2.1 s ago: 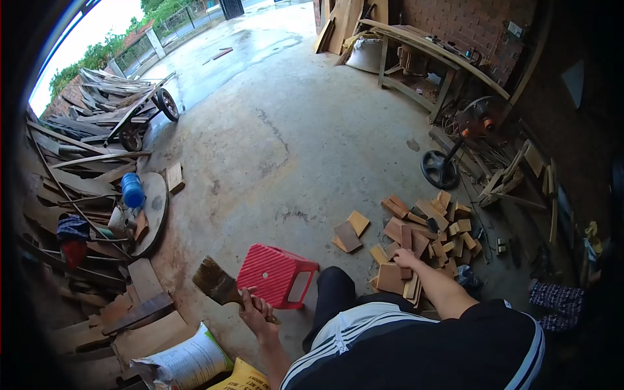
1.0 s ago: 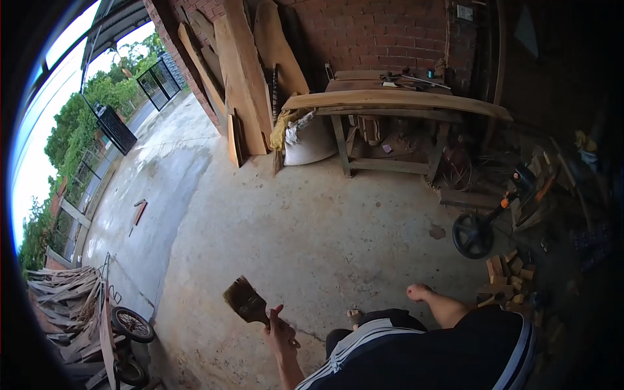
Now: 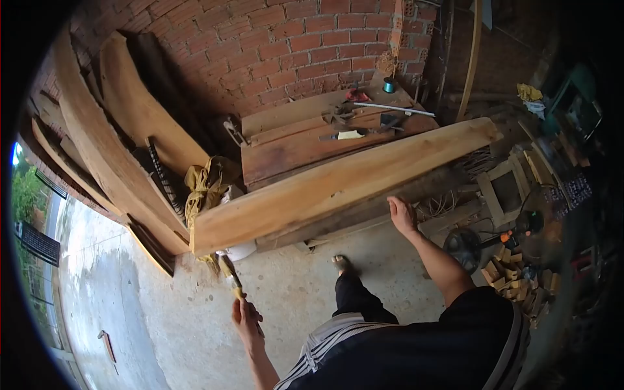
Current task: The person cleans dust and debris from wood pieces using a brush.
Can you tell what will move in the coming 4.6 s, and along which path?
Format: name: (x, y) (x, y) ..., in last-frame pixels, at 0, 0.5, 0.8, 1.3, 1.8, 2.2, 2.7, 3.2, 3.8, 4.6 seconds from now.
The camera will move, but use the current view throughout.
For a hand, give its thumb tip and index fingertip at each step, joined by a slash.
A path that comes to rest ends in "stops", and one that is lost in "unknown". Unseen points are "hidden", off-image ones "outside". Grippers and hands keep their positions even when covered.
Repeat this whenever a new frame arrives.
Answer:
wide paintbrush with yellow handle: (235, 281) (249, 228) (252, 216) (257, 203) (257, 213) (258, 213) (260, 219) (259, 222) (264, 217) (301, 369)
long metal file with wrapped handle: (375, 130) (375, 130) (368, 130) (336, 178) (340, 183) (340, 183) (340, 183) (340, 183) (340, 183) hidden
dark square pad: (392, 120) (392, 120) (392, 120) (392, 120) (392, 120) (392, 120) (387, 117) (372, 121) (372, 121) hidden
long white ruler strip: (395, 108) (395, 108) (395, 108) (395, 108) (395, 108) (395, 108) (395, 108) (385, 109) (367, 95) hidden
left hand: (242, 300)/(247, 297) (258, 239)/(258, 242) (259, 226)/(260, 229) (264, 212)/(265, 216) (265, 221)/(266, 225) (266, 223)/(268, 226) (269, 227)/(270, 231) (269, 230)/(270, 234) (271, 224)/(273, 227) (317, 368)/(318, 364)
right hand: (391, 202)/(390, 199) (400, 123)/(395, 117) (391, 115)/(387, 112) (340, 160)/(339, 153) (351, 136)/(350, 130) (352, 132)/(348, 121) (378, 116)/(380, 116) (383, 110)/(382, 104) (348, 140)/(346, 135) (305, 227)/(294, 217)

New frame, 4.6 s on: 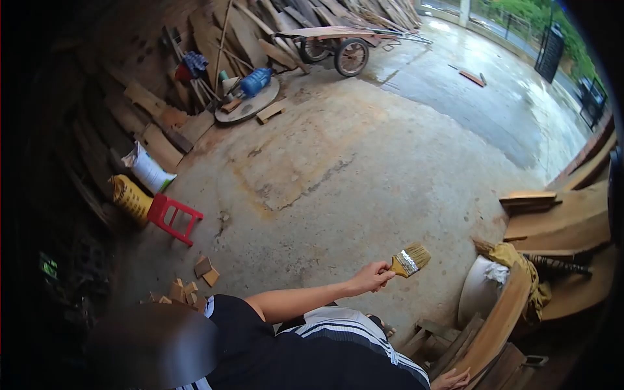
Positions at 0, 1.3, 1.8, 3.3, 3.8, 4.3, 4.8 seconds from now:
wide paintbrush with yellow handle: (404, 263) (169, 150) (160, 117) (108, 175) (94, 203) (85, 223) (86, 225)
left hand: (393, 274)/(392, 275) (170, 155)/(174, 155) (160, 124)/(166, 123) (106, 191)/(107, 193) (94, 226)/(95, 228) (88, 250)/(89, 251) (77, 247)/(78, 247)
right hand: (456, 367)/(469, 367) (174, 141)/(174, 142) (164, 110)/(164, 115) (108, 172)/(109, 174) (94, 203)/(94, 204) (84, 224)/(85, 224) (85, 226)/(86, 225)

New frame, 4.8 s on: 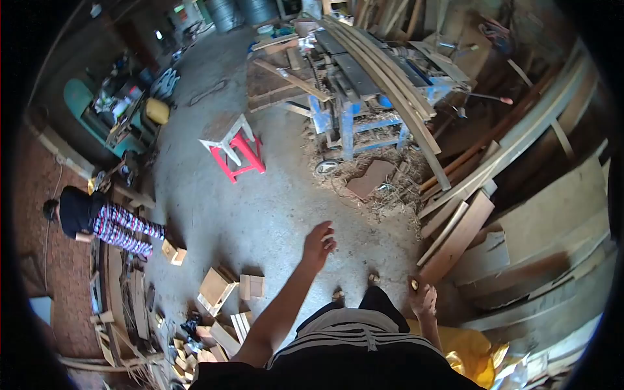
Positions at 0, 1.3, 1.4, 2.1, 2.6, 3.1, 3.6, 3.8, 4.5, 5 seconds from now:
wide paintbrush with yellow handle: (415, 286) (423, 241) (424, 244) (435, 296) (447, 288) (454, 293) (443, 286) (448, 280) (414, 282) (415, 281)
long narrow pale plank: (497, 156) (497, 156) (497, 156) (497, 156) (497, 156) (497, 156) (507, 145) (500, 136) (479, 149) (474, 149)
left hand: (326, 227)/(329, 224) (339, 255)/(340, 250) (329, 266)/(329, 260) (363, 208)/(365, 208) (475, 221)/(475, 224) (493, 166)/(492, 161) (516, 145)/(514, 142) (509, 137)/(508, 134) (506, 138)/(498, 125) (502, 142)/(494, 135)
right hand: (412, 281)/(415, 280) (415, 239)/(417, 239) (414, 242)/(416, 240) (433, 281)/(433, 280) (449, 279)/(447, 280) (455, 286)/(450, 291) (445, 279)/(439, 283) (451, 273)/(445, 276) (417, 278)/(413, 281) (418, 278)/(416, 282)

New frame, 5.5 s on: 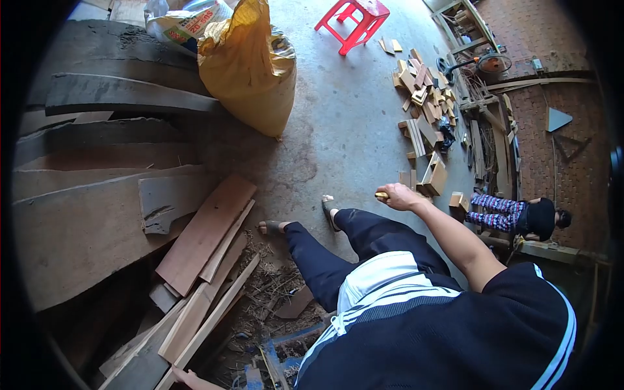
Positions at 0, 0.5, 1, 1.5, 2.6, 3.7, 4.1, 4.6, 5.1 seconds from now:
wide paintbrush with yellow handle: (384, 196) (371, 186) (386, 185) (347, 194) (301, 201) (357, 185) (346, 183) (359, 180) (369, 180)
long narrow pale plank: (193, 346) (189, 351) (186, 353) (179, 350) stops
wide reddish-brown board: (207, 234) (207, 234) (207, 234) (207, 234) (207, 234) (204, 229) (249, 185) (275, 171) (190, 165)
left hand: (166, 356)/(170, 364) (181, 357)/(178, 364) (172, 356)/(165, 361) (171, 349)/(168, 360) (167, 339)/(151, 351) (174, 266)/(170, 271) (240, 221)/(224, 214) (282, 193)/(254, 181) (162, 193)/(154, 184)
right hand: (381, 199)/(378, 194) (372, 190)/(365, 184) (382, 188)/(379, 184) (346, 198)/(340, 194) (297, 208)/(293, 206) (352, 190)/(351, 188) (339, 189)/(338, 186) (353, 188)/(351, 185) (366, 184)/(360, 183)

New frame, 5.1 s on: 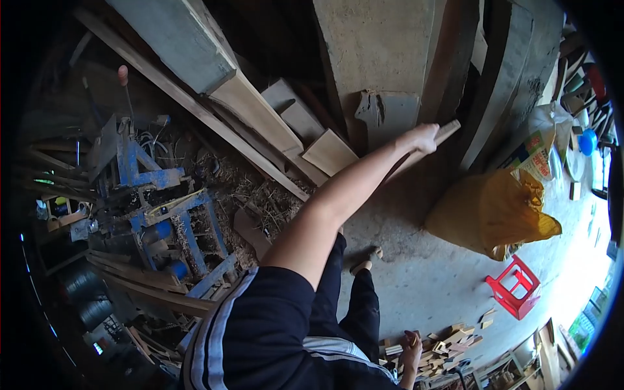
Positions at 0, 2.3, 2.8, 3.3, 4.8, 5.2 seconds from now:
wide paintbrush with yellow handle: (410, 340) hidden (423, 306) (408, 341) (454, 350) (460, 345)
long narrow pale plank: (200, 112) hidden (209, 104) (249, 165) stops
wide reddish-brown board: (421, 151) (358, 143) stops

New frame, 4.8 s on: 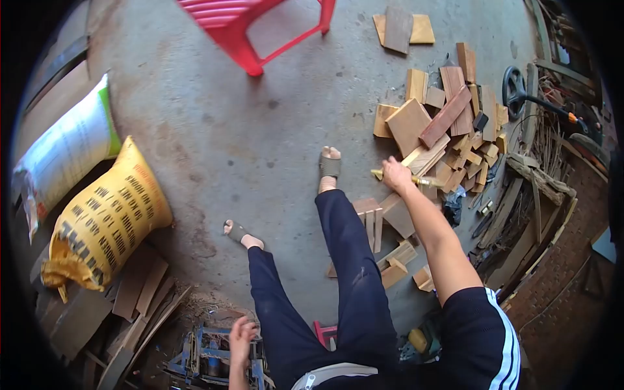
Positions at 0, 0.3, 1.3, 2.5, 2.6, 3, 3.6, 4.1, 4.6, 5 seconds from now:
wide paintbrush with yellow handle: (408, 178) (424, 132) (436, 161) outside outside outside outside outside outside outside
long reddish-brown wood block: (446, 117) (446, 117) (460, 126) outside outside outside outside outside stops
left hand: (248, 324)/(245, 316) (304, 253)/(299, 239) (292, 247)/(288, 241) outside outside outside outside outside outside outside
right hand: (386, 173)/(386, 168) (402, 126)/(396, 111) (467, 138)/(456, 135) outside outside outside outside outside outside outside

